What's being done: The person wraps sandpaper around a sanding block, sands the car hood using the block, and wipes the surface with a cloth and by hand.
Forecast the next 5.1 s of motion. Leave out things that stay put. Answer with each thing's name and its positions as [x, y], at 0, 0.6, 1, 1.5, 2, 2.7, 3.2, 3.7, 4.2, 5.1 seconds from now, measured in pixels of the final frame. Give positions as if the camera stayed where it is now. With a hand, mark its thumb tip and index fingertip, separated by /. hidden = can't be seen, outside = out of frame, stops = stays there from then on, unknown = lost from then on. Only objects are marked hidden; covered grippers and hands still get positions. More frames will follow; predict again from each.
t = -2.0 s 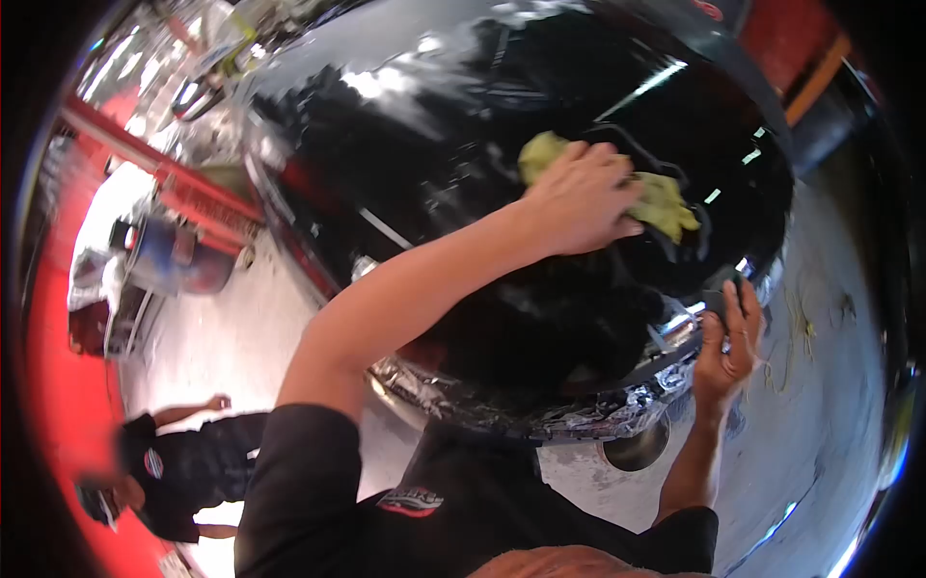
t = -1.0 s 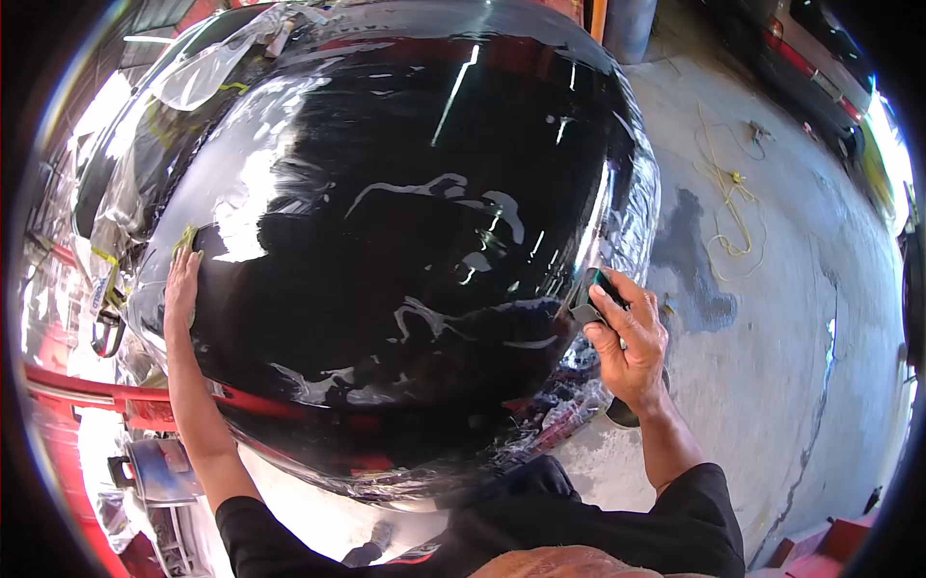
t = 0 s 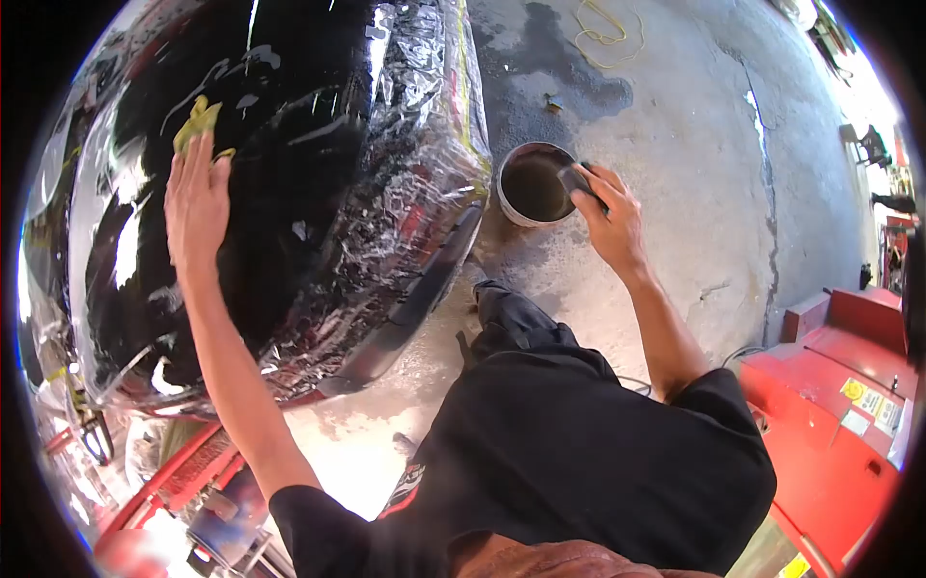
yellow cloth: [198, 130] [282, 110] [270, 96] [244, 110] [277, 58] [288, 32] [284, 40] [280, 48] [281, 77] [275, 80]
green sanding block wrapped in sandpaper: [577, 182] [710, 155] [738, 116] [696, 88] [652, 46] outside outside outside outside outside
left hand: [220, 159]/[205, 132] [316, 149]/[287, 117] [300, 133]/[258, 123] [274, 133]/[236, 144] [307, 61]/[272, 80] [319, 14]/[291, 35] [321, 9]/[294, 29] [319, 7]/[296, 27] [318, 30]/[294, 53] [309, 24]/[284, 44]
right hand: [577, 194]/[577, 168] [712, 162]/[710, 147] [739, 123]/[735, 112] [696, 91]/[697, 92] [653, 47]/[655, 50] outside outside outside outside outside

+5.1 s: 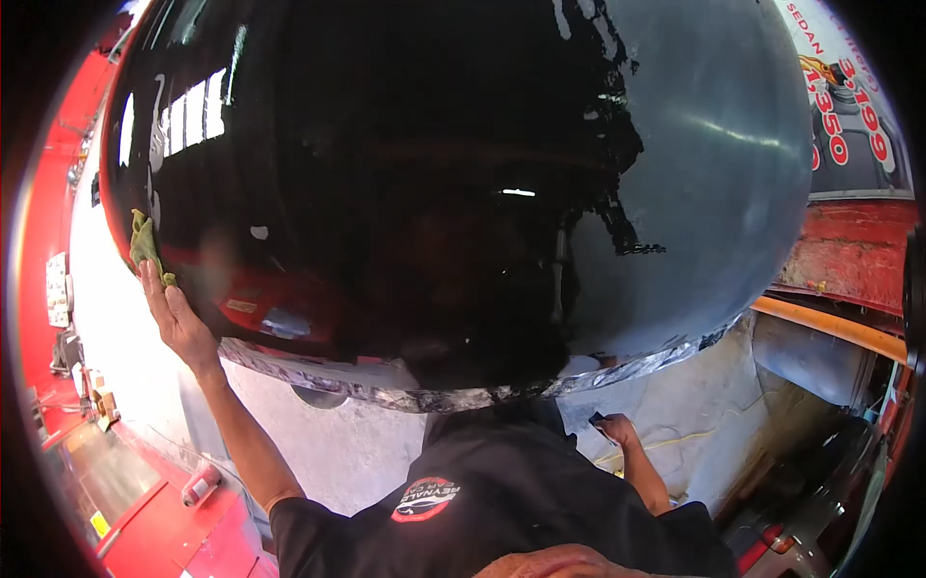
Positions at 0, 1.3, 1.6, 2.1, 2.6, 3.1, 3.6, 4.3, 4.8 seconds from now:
yellow cloth: [145, 246] [144, 214] [144, 214] [144, 214] [129, 168] [117, 183] [124, 172] [128, 160] [132, 155]
green sanding block wrapped in sandpaper: [599, 422] hidden [591, 427] [588, 426] [587, 421] [620, 412] [845, 238] outside outside

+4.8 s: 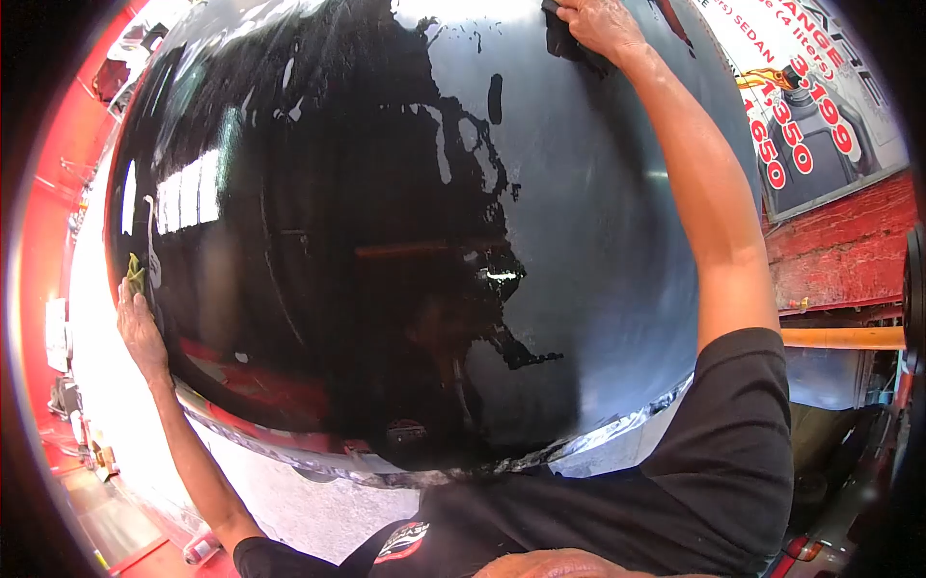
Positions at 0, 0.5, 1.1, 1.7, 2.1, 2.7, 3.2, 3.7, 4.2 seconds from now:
green sanding block wrapped in sandpaper: [557, 9] [552, 8] [554, 19] [542, 18] [543, 25] [546, 9] [542, 2] [546, 21] [504, 173]
right hand: [563, 16]/[561, 6] [561, 16]/[567, 15] [560, 22]/[559, 14] [548, 26]/[548, 19] [551, 38]/[549, 32] [553, 14]/[553, 8] [552, 6]/[555, 6] [551, 0]/[557, 3] [520, 184]/[495, 155]

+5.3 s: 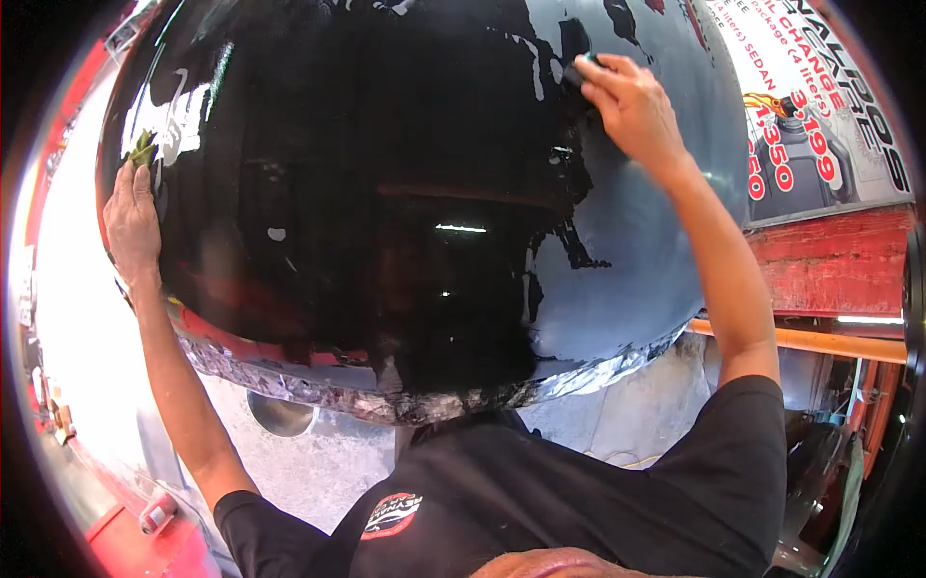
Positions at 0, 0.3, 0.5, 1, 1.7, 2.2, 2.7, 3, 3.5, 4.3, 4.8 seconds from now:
yellow cloth: [142, 150] [141, 153] [141, 152] [141, 154] [141, 152] [141, 151] [140, 153] [141, 153] [143, 153] [136, 217] [136, 217]
green sanding block wrapped in sandpaper: [580, 71] [567, 64] [559, 65] [566, 43] outside outside outside outside [482, 30] [628, 321] [636, 374]
left hand: [141, 169]/[128, 160] [140, 168]/[129, 161] [140, 171]/[129, 161] [140, 170]/[127, 161] [139, 171]/[127, 162] [142, 171]/[127, 163] [143, 176]/[129, 163] [142, 170]/[130, 162] [143, 169]/[132, 161] [602, 354]/[581, 303] [615, 395]/[614, 342]
right hand: [588, 76]/[580, 55] [579, 79]/[569, 55] [570, 82]/[556, 57] [571, 61]/[563, 40] outside outside outside outside [491, 48]/[489, 36] [641, 358]/[655, 315] [650, 406]/[652, 363]

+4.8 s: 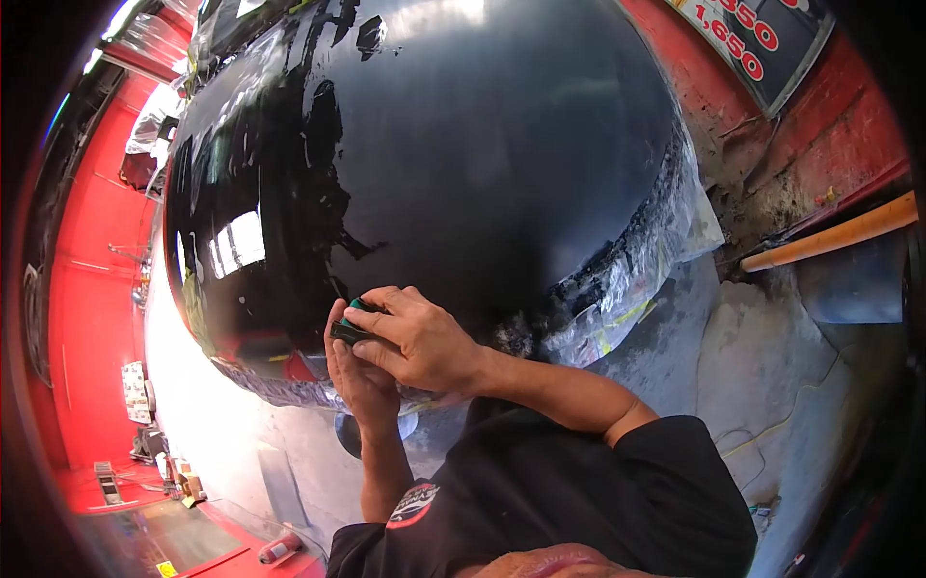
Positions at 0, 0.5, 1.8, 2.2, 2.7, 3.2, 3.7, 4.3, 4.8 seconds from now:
green sanding block wrapped in sandpaper: [354, 324] [345, 351] [363, 347] [357, 349] [381, 243] [404, 95] [394, 67] [394, 47] [395, 39]
left hand: [330, 342]/[341, 303] [311, 361]/[321, 320] [347, 366]/[346, 327] [344, 370]/[341, 333] [286, 364]/[279, 335] [225, 310]/[215, 300] [231, 302]/[222, 292] stops
right hand: [365, 351]/[353, 311] [374, 397]/[357, 344] [376, 375]/[360, 340] [371, 374]/[352, 342] [405, 273]/[387, 241] [410, 105]/[402, 87] [401, 75]/[395, 63] [402, 56]/[400, 46] [400, 49]/[401, 40]

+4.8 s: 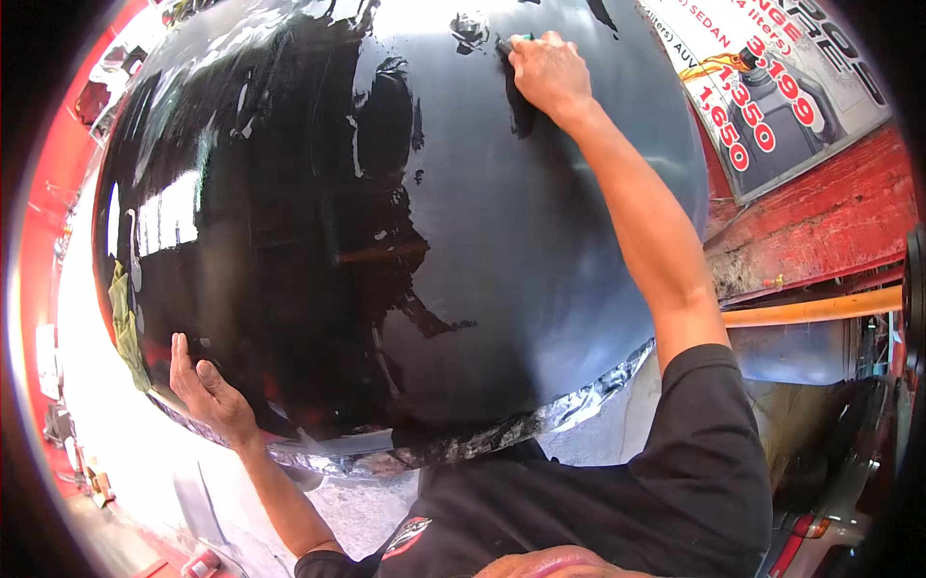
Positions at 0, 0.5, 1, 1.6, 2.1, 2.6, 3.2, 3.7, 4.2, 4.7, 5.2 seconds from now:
green sanding block wrapped in sandpaper: [512, 48] [513, 53] [503, 53] [495, 87] [485, 69] [450, 65] [417, 46] [407, 31] [407, 23] [403, 10] hidden
right hand: [515, 63]/[515, 52] [516, 64]/[517, 56] [503, 61]/[506, 58] [503, 97]/[496, 79] [490, 77]/[484, 60] [461, 71]/[453, 52] [423, 47]/[415, 34] [415, 33]/[413, 25] [415, 26]/[413, 19] [413, 12]/[419, 15] [408, 16]/[413, 22]

